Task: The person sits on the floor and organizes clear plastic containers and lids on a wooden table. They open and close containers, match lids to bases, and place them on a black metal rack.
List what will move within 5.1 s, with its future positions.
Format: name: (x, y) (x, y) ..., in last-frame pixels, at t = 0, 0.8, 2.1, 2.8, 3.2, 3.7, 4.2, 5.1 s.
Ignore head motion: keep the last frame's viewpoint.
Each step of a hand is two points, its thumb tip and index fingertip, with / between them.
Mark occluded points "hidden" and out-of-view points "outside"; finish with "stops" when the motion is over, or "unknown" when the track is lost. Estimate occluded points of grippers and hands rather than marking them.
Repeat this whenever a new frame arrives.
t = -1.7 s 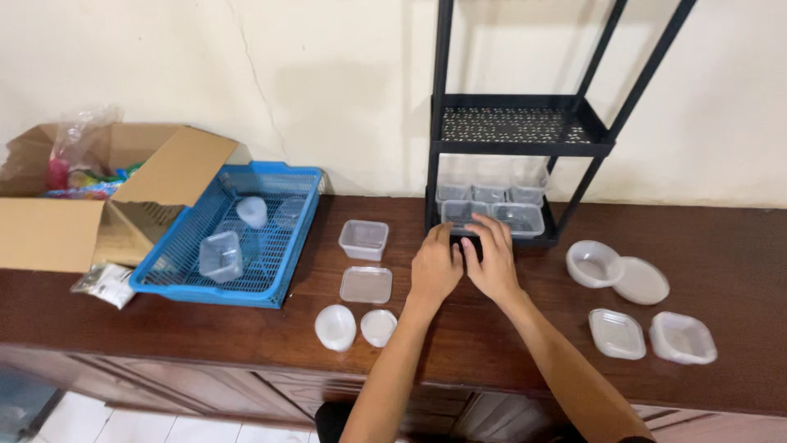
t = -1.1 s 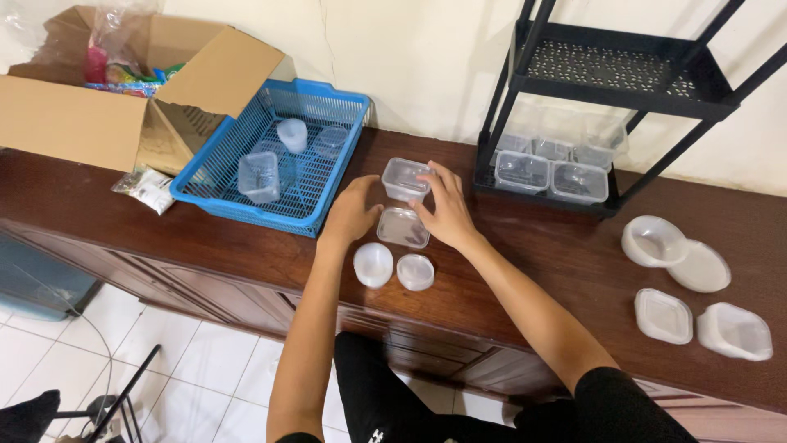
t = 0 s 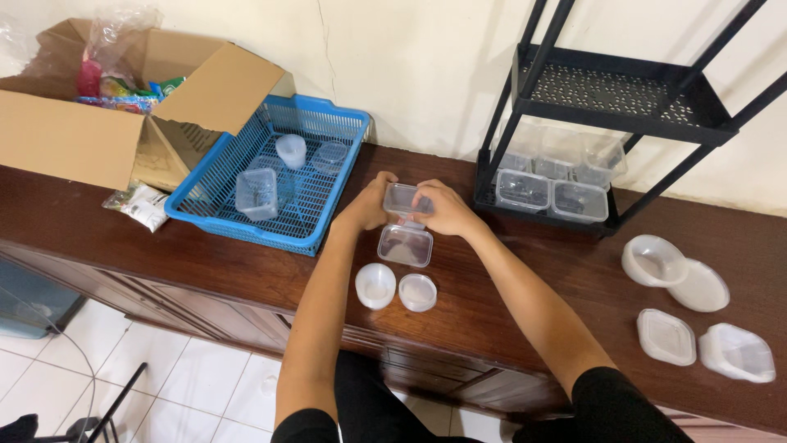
clear rectangular container: (407, 201) (472, 232) (498, 262) (498, 262) (498, 262) (498, 262) (502, 272) (507, 271)
clear rectangular lid: (405, 245) (405, 245) (401, 244) (400, 242) (434, 217) (516, 248) (505, 265) (510, 266)
left hand: (401, 224)/(394, 178) (398, 229)/(386, 178) (390, 251)/(381, 240) (391, 240)/(382, 231) (398, 215)/(410, 180) (473, 262)/(495, 237) (490, 263)/(488, 242) (492, 271)/(492, 242)
right hand: (412, 220)/(418, 207) (471, 255)/(479, 232) (409, 260)/(416, 239) (412, 262)/(410, 238) (450, 246)/(445, 198) (543, 268)/(534, 250) (518, 294)/(517, 269) (518, 294)/(519, 276)

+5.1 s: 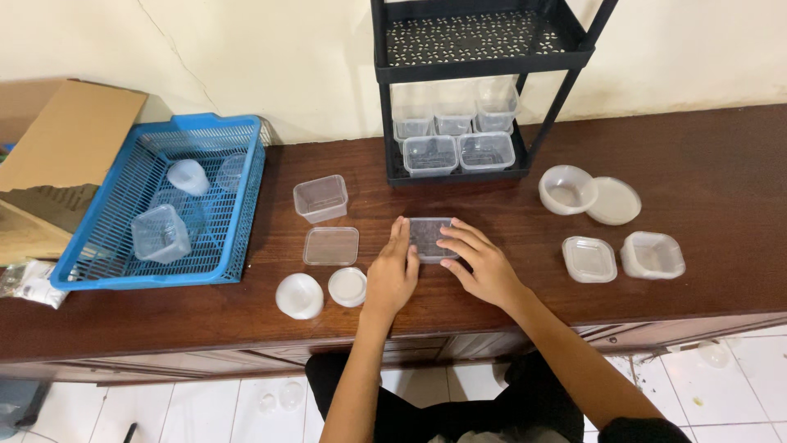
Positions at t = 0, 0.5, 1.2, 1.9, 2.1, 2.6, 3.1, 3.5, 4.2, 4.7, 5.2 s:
clear rectangular container: (429, 242) (431, 241) (440, 238) (442, 245) (443, 244) (452, 158) (441, 140) (432, 135) stops
clear rectangular lid: (429, 237) (431, 236) (440, 233) (442, 241) (444, 240) (453, 151) (441, 133) (431, 129) stops
left hand: (412, 248)/(405, 219) (412, 251)/(399, 218) (431, 227)/(413, 202) (432, 236)/(413, 211) (432, 232)/(416, 209) (436, 158)/(420, 138) (431, 140)/(407, 127) (434, 166)/(394, 152) (304, 219)/(306, 205) (295, 202)/(298, 201) (301, 208)/(302, 205)
right hand: (443, 263)/(440, 245) (441, 256)/(441, 242) (453, 235)/(449, 209) (449, 260)/(450, 223) (450, 267)/(451, 223) (470, 179)/(477, 134) (451, 159)/(461, 126) (468, 137)/(476, 119) (340, 211)/(333, 198) (332, 201)/(328, 194) (336, 202)/(335, 197)

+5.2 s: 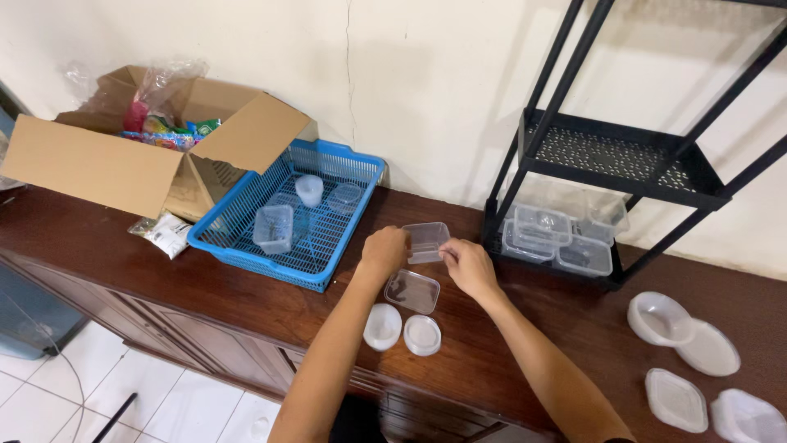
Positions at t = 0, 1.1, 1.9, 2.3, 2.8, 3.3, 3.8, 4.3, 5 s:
clear rectangular container: (425, 242) (516, 322) (520, 318) (520, 318) (520, 318) (520, 318) (520, 318) (520, 318) (517, 328)
clear rectangular lid: (412, 290) (412, 290) (412, 283) (412, 286) (443, 251) (515, 285) (515, 319) (509, 320) (507, 326)
left hand: (404, 248)/(405, 245) (505, 349)/(482, 299) (407, 265)/(394, 254) (409, 268)/(395, 260) (423, 249)/(412, 222) (495, 288)/(495, 261) (511, 336)/(505, 307) (509, 335)/(500, 311) (494, 314)/(493, 295)
right hand: (442, 253)/(442, 249) (537, 350)/(535, 337) (429, 290)/(433, 278) (425, 280)/(427, 274) (463, 263)/(464, 253) (551, 292)/(548, 279) (566, 333)/(558, 315) (558, 329)/(553, 314) (543, 324)/(545, 312)

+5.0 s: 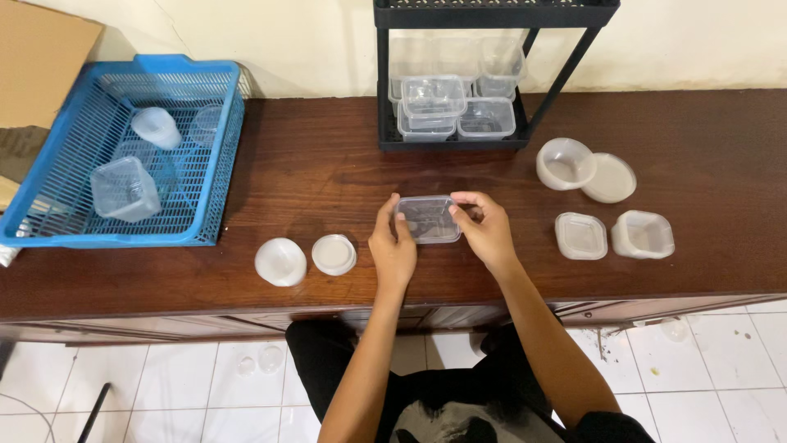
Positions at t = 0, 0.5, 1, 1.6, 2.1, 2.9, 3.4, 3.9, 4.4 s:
left hand: (399, 215)/(396, 196) (401, 215)/(397, 196) (402, 216)/(402, 195) (400, 216)/(411, 199) (400, 215)/(405, 197) (403, 219)/(404, 193) (417, 230)/(403, 195) (413, 228)/(409, 195) (420, 229)/(406, 198)
right hand: (452, 209)/(454, 196) (454, 210)/(449, 199) (454, 209)/(449, 203) (452, 212)/(446, 205) (453, 215)/(446, 200) (451, 218)/(449, 191) (448, 220)/(442, 193) (431, 231)/(428, 200) (430, 241)/(439, 204)

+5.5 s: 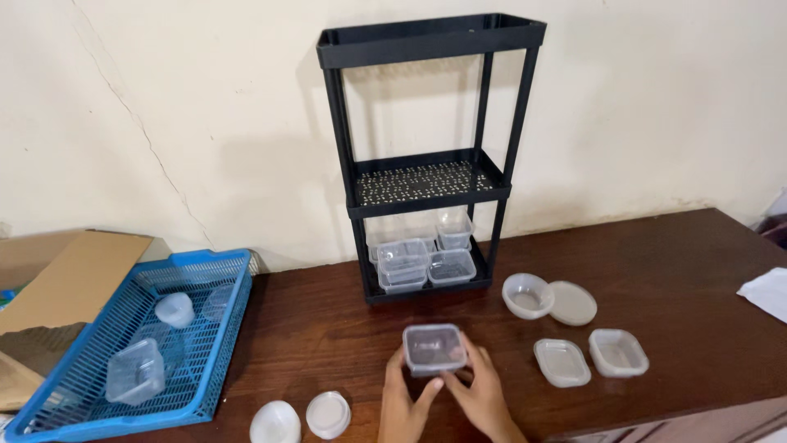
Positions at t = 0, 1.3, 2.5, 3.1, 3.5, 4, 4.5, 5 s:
clear rectangular container: (434, 351) (457, 256) (448, 258) stops
clear rectangular lid: (434, 346) (458, 250) (447, 255) stops
stack of small round lids: (328, 413) (328, 413) (328, 413) (328, 413) (328, 413) (328, 413) (328, 413) (313, 418)
left hand: (440, 379)/(407, 344) (467, 284)/(440, 269) (458, 361)/(449, 335) (456, 356)/(443, 333) (448, 366)/(436, 341) (428, 401)/(417, 376) outside outside/(231, 409)
right hand: (443, 372)/(460, 330) (478, 281)/(488, 257) (462, 364)/(460, 338) (460, 358)/(455, 334) (453, 362)/(448, 337) (436, 363)/(431, 341) (359, 417)/(358, 387) outside/(295, 411)

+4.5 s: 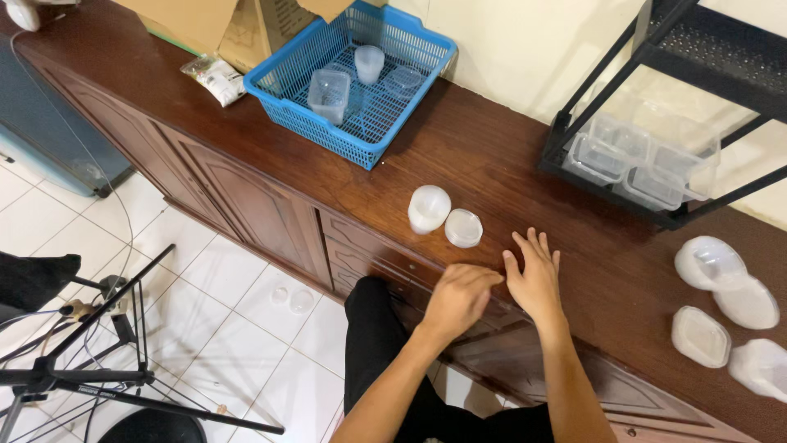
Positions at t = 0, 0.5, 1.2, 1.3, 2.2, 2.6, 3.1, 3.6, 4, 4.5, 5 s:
stack of small plastic cups: (428, 209) (444, 206) (581, 258) (580, 262) (589, 269) (587, 272) (580, 255) (538, 226) stops
small clear plastic cup: hidden hidden hidden hidden hidden (607, 264) (647, 259) (587, 278) stops
stack of small round lids: (464, 228) (474, 225) (625, 283) (628, 284) (653, 278) (677, 275) (677, 275) (677, 275) (651, 280) (623, 294) (623, 294)
left hand: (487, 293)/(496, 278) (457, 233)/(432, 170) (590, 284)/(594, 225) (589, 288)/(593, 229) (605, 301)/(596, 238) (596, 289)/(600, 244) (595, 276)/(581, 229) (553, 248)/(532, 205) (555, 256)/(524, 200) (596, 319)/(585, 272) (593, 308)/(587, 280)
right hand: (506, 252)/(516, 230) (463, 239)/(470, 209) (602, 294)/(624, 270) (606, 295)/(626, 273) (614, 291)/(649, 271) (584, 280)/(622, 251) (617, 273)/(666, 248) (566, 290)/(602, 266) (599, 292)/(629, 272) (635, 301)/(650, 285) (649, 296)/(657, 277)

